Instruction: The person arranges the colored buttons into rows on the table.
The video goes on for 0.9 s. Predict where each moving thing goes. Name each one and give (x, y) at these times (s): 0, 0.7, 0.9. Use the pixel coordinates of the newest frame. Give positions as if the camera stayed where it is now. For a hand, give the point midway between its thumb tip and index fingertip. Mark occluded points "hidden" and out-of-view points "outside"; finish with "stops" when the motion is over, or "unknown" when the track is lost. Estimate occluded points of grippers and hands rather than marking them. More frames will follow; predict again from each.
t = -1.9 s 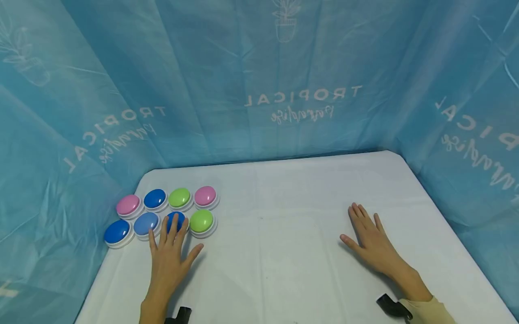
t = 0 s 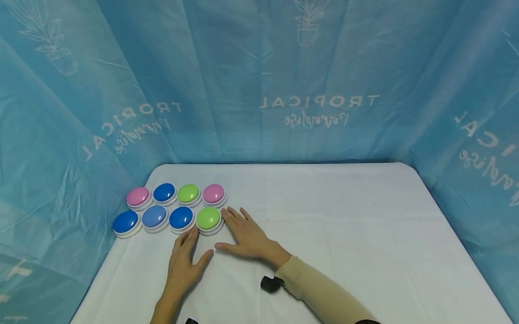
green push button: (209, 220) (236, 224) (253, 224)
left hand: (205, 239) (235, 252) (251, 252)
right hand: (220, 229) (247, 238) (263, 238)

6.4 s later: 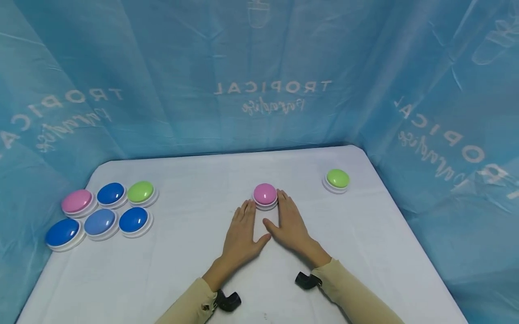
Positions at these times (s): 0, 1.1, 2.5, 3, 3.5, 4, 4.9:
pink push button: (265, 195) (293, 183) (289, 183) stops
left hand: (263, 218) (288, 201) (282, 206) (252, 230) (208, 242) (151, 255) (134, 238)
right hand: (272, 205) (298, 194) (297, 201) (264, 226) (219, 233) (174, 233) (151, 228)

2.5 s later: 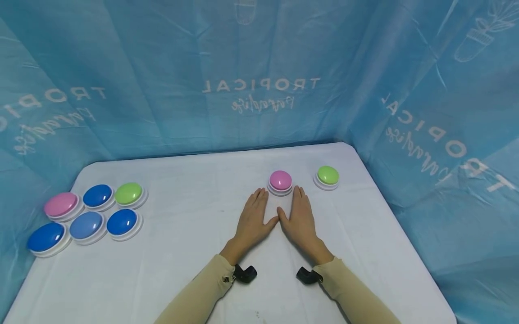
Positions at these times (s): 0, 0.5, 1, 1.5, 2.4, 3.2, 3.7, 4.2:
dark blue push button: (122, 223) (122, 223) (122, 223) (122, 223) (125, 225) (194, 209) (226, 191) (230, 187)
left hand: (273, 204) (243, 229) (200, 242) (141, 257) (122, 241) (189, 227) (219, 206) (222, 200)
right hand: (288, 198) (256, 224) (210, 233) (164, 234) (141, 229) (204, 218) (234, 200) (237, 197)

